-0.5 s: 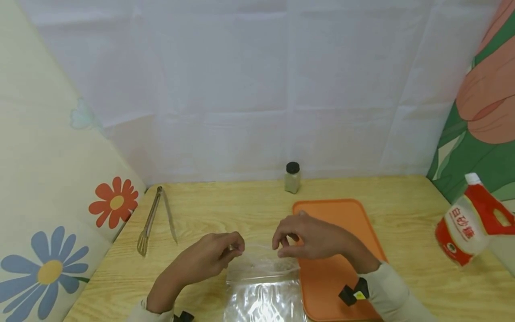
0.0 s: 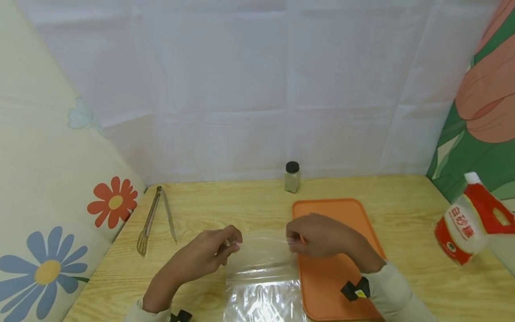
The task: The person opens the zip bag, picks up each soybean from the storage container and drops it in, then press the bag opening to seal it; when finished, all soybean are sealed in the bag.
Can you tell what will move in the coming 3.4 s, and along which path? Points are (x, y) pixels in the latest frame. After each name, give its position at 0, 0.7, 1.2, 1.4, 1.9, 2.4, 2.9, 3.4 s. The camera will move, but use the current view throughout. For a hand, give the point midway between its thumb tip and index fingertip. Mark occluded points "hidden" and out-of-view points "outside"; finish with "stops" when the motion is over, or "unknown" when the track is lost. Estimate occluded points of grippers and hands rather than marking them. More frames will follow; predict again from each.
left hand: (225, 245) (216, 234) (218, 235) (220, 235) (220, 234) (215, 235) stops
right hand: (275, 244) (278, 233) (245, 235) (228, 238) (225, 241) (249, 239) (272, 237) (279, 232)

